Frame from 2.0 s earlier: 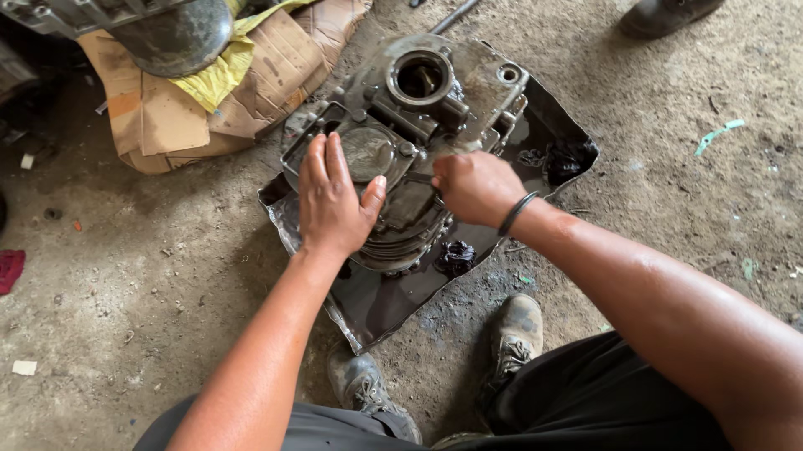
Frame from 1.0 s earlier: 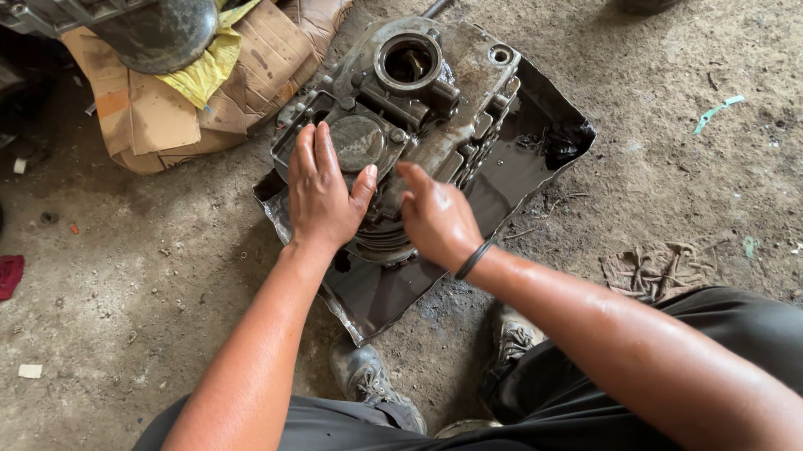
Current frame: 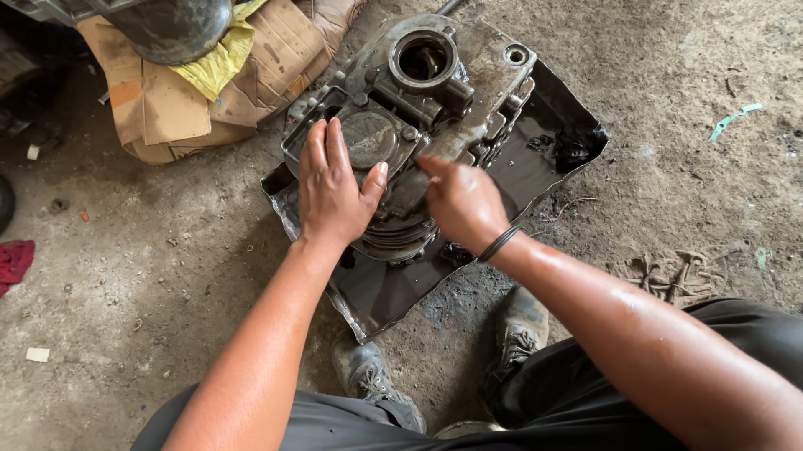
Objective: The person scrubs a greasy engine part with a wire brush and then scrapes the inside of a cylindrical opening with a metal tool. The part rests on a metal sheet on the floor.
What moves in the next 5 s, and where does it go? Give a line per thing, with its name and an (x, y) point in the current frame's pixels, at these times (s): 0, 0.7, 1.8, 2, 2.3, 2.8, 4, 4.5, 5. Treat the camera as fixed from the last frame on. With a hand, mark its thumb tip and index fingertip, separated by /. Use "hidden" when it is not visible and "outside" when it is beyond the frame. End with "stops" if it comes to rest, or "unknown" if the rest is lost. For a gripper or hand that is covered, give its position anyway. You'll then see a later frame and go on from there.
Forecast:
thin flat metal scraper: (415, 164) (406, 172) (399, 172) (416, 154) (415, 155) (418, 153) (439, 147) (443, 154) (429, 169)
left hand: (381, 163)/(327, 118) (380, 165)/(326, 117) (378, 164)/(325, 117) (378, 164)/(323, 119) (380, 164)/(325, 119) (379, 164)/(326, 117) (383, 166)/(328, 120) (384, 165)/(328, 118) (387, 169)/(367, 136)
right hand: (443, 185)/(423, 156) (440, 184)/(416, 163) (435, 191)/(412, 169) (440, 175)/(418, 152) (437, 169)/(415, 147) (441, 177)/(418, 156) (458, 150)/(440, 139) (451, 164)/(457, 151) (436, 177)/(433, 177)

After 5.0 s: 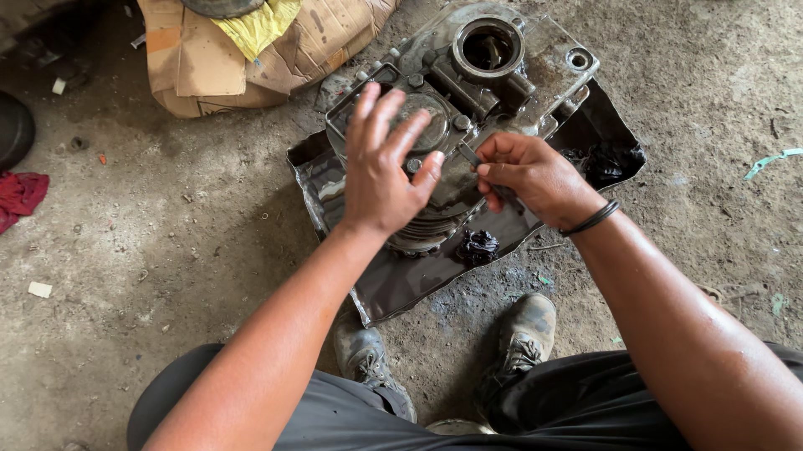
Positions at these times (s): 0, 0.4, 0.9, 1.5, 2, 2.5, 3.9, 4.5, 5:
thin flat metal scraper: (474, 159) (464, 169) (462, 165) (521, 130) (489, 150) (480, 148) (481, 143) (475, 144) (475, 143)
left hand: (434, 153)/(420, 115) (447, 155)/(439, 150) (420, 134)/(428, 133) (430, 133)/(428, 156) (446, 181)/(444, 113) (449, 198)/(451, 122) stops
right hand: (481, 168)/(476, 168) (466, 173)/(461, 172) (467, 174)/(462, 172) (530, 134)/(524, 127) (492, 158)/(495, 153) (486, 149)/(495, 153) (487, 141)/(494, 147) stops

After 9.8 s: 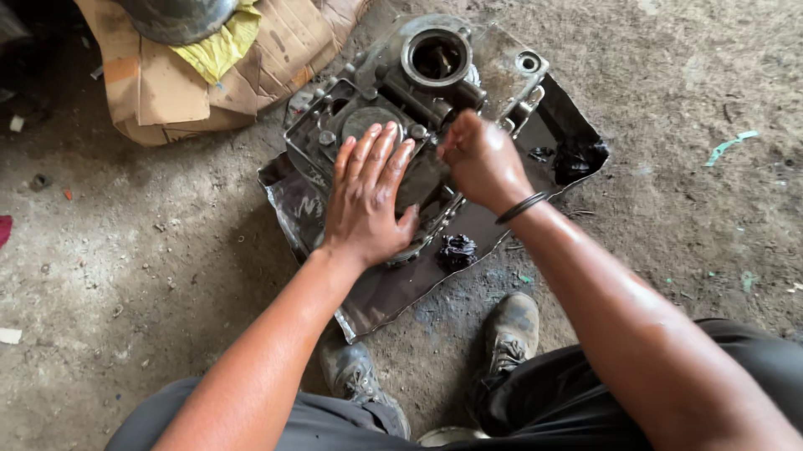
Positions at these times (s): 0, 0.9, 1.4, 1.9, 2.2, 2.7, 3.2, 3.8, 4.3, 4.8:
thin flat metal scraper: hidden (436, 137) (435, 137) (434, 138) (433, 138) (437, 148) (438, 147) (440, 148) (444, 142) (443, 152)

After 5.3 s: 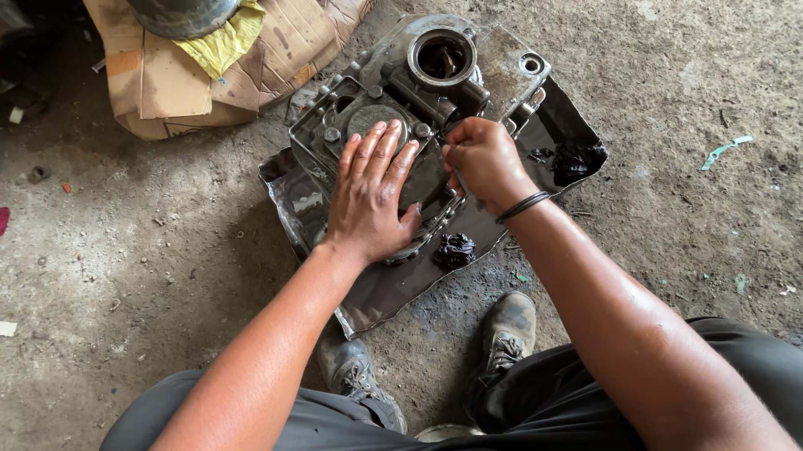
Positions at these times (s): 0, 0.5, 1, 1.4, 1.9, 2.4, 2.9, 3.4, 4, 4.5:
thin flat metal scraper: (449, 165) (448, 131) (468, 138) (480, 132) (450, 159) (455, 157) (443, 157) (422, 169) (434, 151) (438, 147)
right hand: (441, 147)/(447, 151) (460, 151)/(462, 144) (478, 139)/(503, 144) (487, 131)/(499, 150) (463, 151)/(475, 171) (461, 150)/(477, 170) (449, 156)/(467, 179) (432, 169)/(453, 188) (446, 150)/(455, 154) (442, 151)/(454, 162)

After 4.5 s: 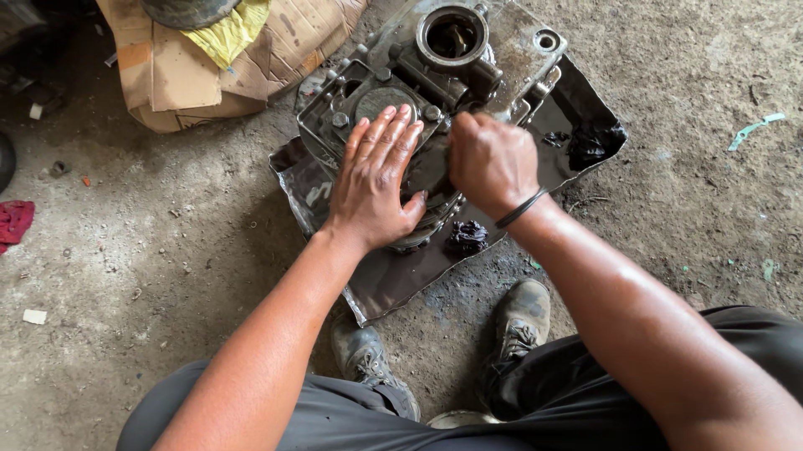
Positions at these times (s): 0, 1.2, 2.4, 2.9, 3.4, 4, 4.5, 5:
thin flat metal scraper: (444, 133) hidden (449, 134) (443, 143) (413, 177) (410, 187) (412, 179) hidden
left hand: (418, 194)/(416, 117) (418, 193)/(413, 118) (417, 193)/(410, 120) (409, 185)/(406, 118) (373, 152)/(353, 100) stops
right hand: (447, 137)/(460, 149) (452, 145)/(458, 149) (456, 132)/(464, 139) (453, 140)/(464, 147) (426, 176)/(434, 185) (420, 177)/(432, 182) (424, 175)/(434, 183) (433, 159)/(450, 172)

